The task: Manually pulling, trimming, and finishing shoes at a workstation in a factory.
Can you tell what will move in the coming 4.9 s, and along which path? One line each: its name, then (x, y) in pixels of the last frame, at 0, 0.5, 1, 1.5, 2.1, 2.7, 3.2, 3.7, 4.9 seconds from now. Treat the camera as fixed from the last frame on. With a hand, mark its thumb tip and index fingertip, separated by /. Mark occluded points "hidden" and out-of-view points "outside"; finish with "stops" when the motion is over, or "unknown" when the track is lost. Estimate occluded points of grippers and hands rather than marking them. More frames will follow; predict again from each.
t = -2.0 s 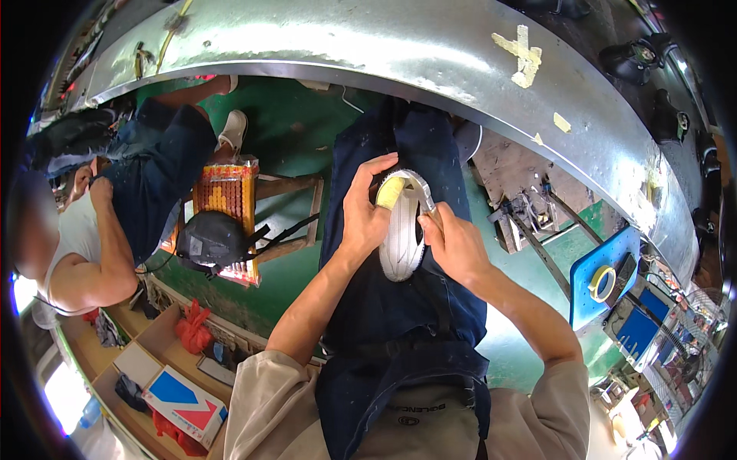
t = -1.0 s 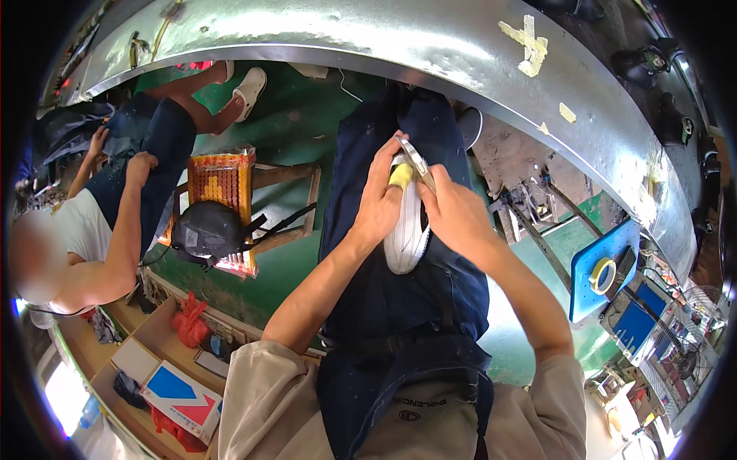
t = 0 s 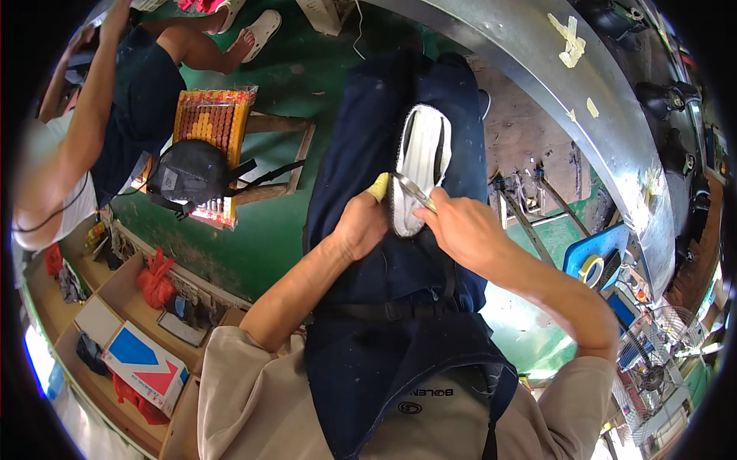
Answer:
metal lasting pliers: (417, 193) (433, 204) (464, 211) (441, 160) (444, 139) (442, 125) (477, 150) (468, 135) (448, 156)
black boot with white insole: (419, 168) (426, 164) (418, 168) (429, 160) (426, 174) (412, 169) (392, 168) (370, 194) (438, 151)
left hand: (383, 174)/(409, 175) (420, 163)/(431, 181) (393, 180)/(399, 160) (408, 204)/(386, 145) (393, 159)/(403, 121) (396, 157)/(396, 108) (398, 161)/(395, 113) (324, 179)/(324, 148) (414, 135)/(422, 104)
right hand: (423, 216)/(443, 215) (426, 222)/(430, 232) (463, 227)/(470, 239) (434, 188)/(452, 181) (446, 158)/(467, 158) (438, 152)/(451, 156) (471, 158)/(464, 170) (462, 144)/(454, 158) (445, 175)/(458, 180)

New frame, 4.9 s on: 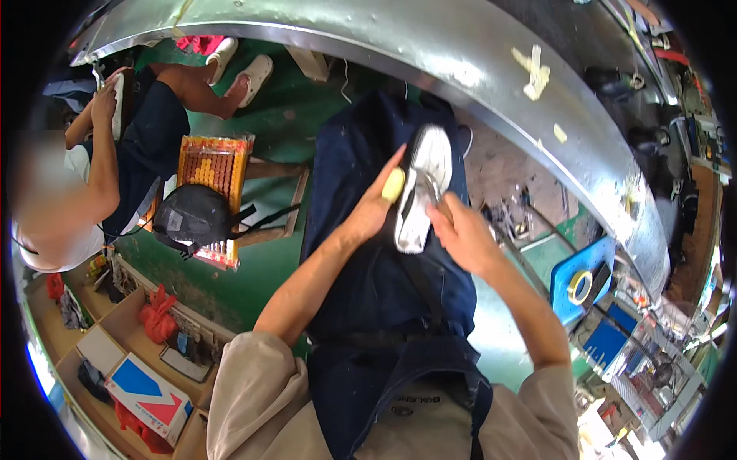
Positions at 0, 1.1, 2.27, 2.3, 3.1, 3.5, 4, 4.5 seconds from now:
metal lasting pliers: (431, 191) (435, 197) (446, 227) (450, 224) (453, 200) (436, 203) (489, 205) (484, 198)
black boot with white insole: (421, 187) (405, 190) (406, 189) (408, 190) (420, 191) (422, 190) (413, 184) (388, 177)
left hand: (398, 174)/(404, 144) (400, 192)/(385, 165) (396, 215)/(374, 163) (398, 215)/(376, 162) (398, 160)/(408, 144) (415, 171)/(414, 147) (395, 171)/(394, 141) (366, 144)/(403, 152)
right hand: (429, 210)/(442, 212) (431, 213)/(437, 221) (440, 255)/(443, 266) (444, 250)/(447, 256) (451, 202)/(438, 217) (433, 212)/(421, 218) (473, 226)/(467, 213) (480, 207)/(467, 208)

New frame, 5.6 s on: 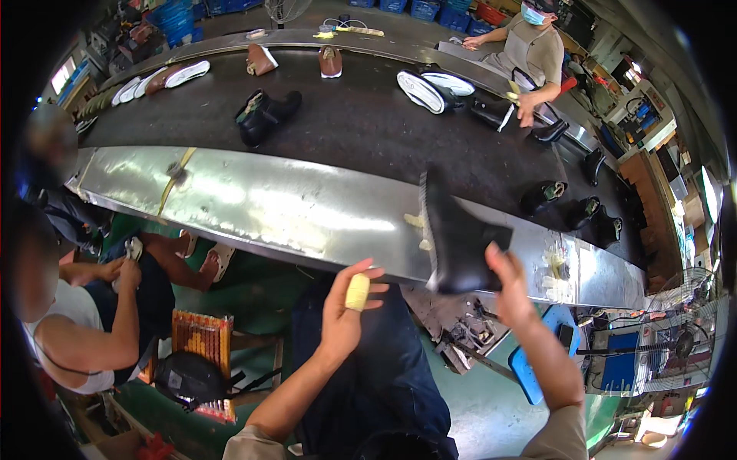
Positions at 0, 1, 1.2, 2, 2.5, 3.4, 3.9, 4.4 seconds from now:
metal lasting pliers: hidden (481, 248) (481, 248) (481, 248) (481, 248) (381, 341) (369, 337) (384, 321)
black boot with white insole: (458, 236) (517, 181) stops
black boot with white insole: (449, 84) (449, 84) (447, 78) (491, 109) (351, 346) (363, 355) (355, 359) (357, 359)
left hand: (359, 282)/(366, 257) (339, 250)/(326, 242) (335, 242)/(324, 239) (331, 244)/(336, 220) (345, 315)/(318, 282) (351, 333)/(347, 308) (339, 333)/(347, 311) (345, 329)/(348, 310)
right hand: (497, 245)/(487, 238) (469, 88)/(480, 71) (460, 90)/(478, 77) (510, 121)/(518, 150) (403, 355)/(408, 335) (380, 344)/(373, 355) (371, 354)/(381, 350) (376, 345)/(382, 340)

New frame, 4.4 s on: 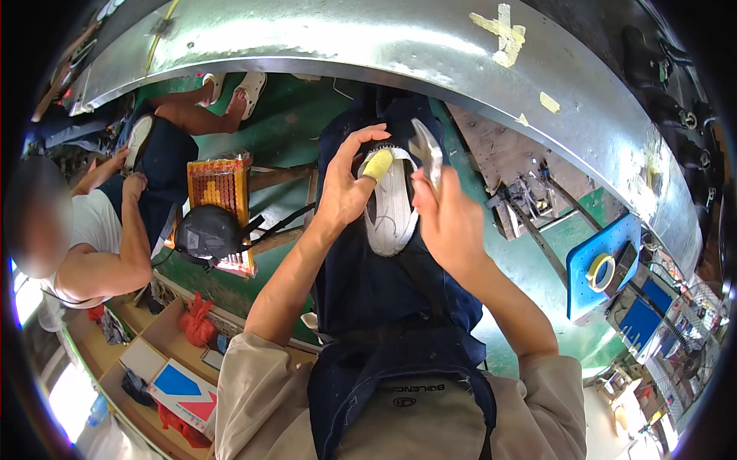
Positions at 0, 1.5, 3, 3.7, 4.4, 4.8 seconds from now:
metal lasting pliers: (430, 156) (400, 226) (407, 237) (439, 234) (405, 196) (404, 191)
black boot with white insole: (390, 202) (399, 195) (401, 195) (409, 197) (403, 214) (383, 213)
left hand: (378, 162)/(383, 137) (369, 197)/(406, 198) (397, 202)/(412, 204) (399, 237)/(372, 201) (372, 202)/(370, 164) (374, 193)/(358, 152)
right hand: (415, 188)/(425, 182) (400, 243)/(419, 243) (424, 249)/(442, 246) (436, 255)/(455, 262) (412, 216)/(433, 206) (399, 211)/(415, 220)

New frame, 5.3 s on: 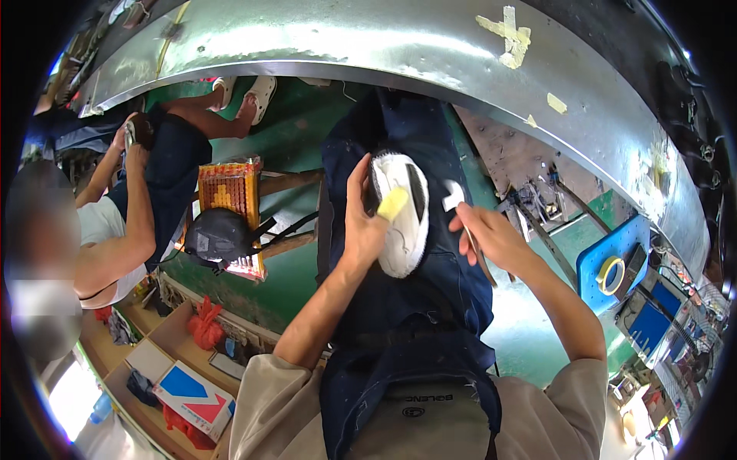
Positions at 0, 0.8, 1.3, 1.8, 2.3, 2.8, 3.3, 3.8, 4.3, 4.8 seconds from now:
metal lasting pliers: (462, 209) (443, 217) (427, 210) (428, 204) (414, 199) (409, 177) (417, 220) (431, 222) (413, 207) (442, 186)
black boot with white insole: (401, 214) (429, 187) (419, 189) (420, 190) (393, 189) (413, 196) (398, 188) (401, 188) (418, 185) (421, 190)
left hand: (403, 197)/(370, 155) (392, 177)/(406, 157) (389, 188)/(397, 162) (394, 193)/(395, 161) (387, 194)/(382, 168) (408, 196)/(392, 173) (385, 197)/(377, 161) (404, 221)/(374, 171) (432, 238)/(384, 163) (389, 168)/(395, 144)
right hand: (456, 204)/(456, 222) (444, 228)/(429, 232) (433, 227)/(447, 223) (439, 221)/(460, 217) (412, 218)/(427, 217) (420, 195)/(439, 187) (436, 243)/(451, 235) (442, 245)/(455, 247) (430, 222)/(443, 213) (447, 194)/(438, 203)

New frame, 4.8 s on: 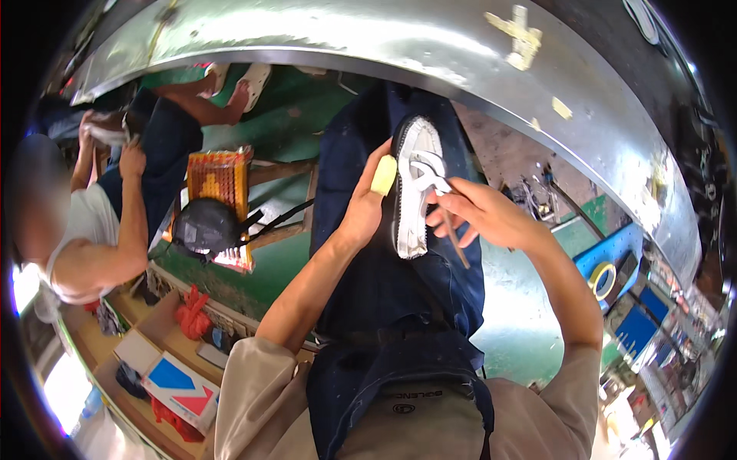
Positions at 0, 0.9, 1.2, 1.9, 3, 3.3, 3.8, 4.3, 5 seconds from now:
metal lasting pliers: (438, 186) (413, 147) (417, 154) (556, 118) (554, 109) stops
black boot with white insole: (415, 187) (406, 188) (405, 184) (407, 182) (646, 70) stops
left hand: (385, 165)/(392, 141) (421, 191)/(394, 146) (419, 190)/(391, 152) (356, 170)/(410, 170) (317, 124)/(320, 93) (319, 33)/(310, 8) (293, 36)/(293, 28) (281, 14)/outside (307, 21)/(254, 1)
right hand: (443, 195)/(433, 202) (434, 167)/(450, 160) (431, 172)/(449, 168) (547, 139)/(553, 135) (656, 89)/(679, 95) outside unknown

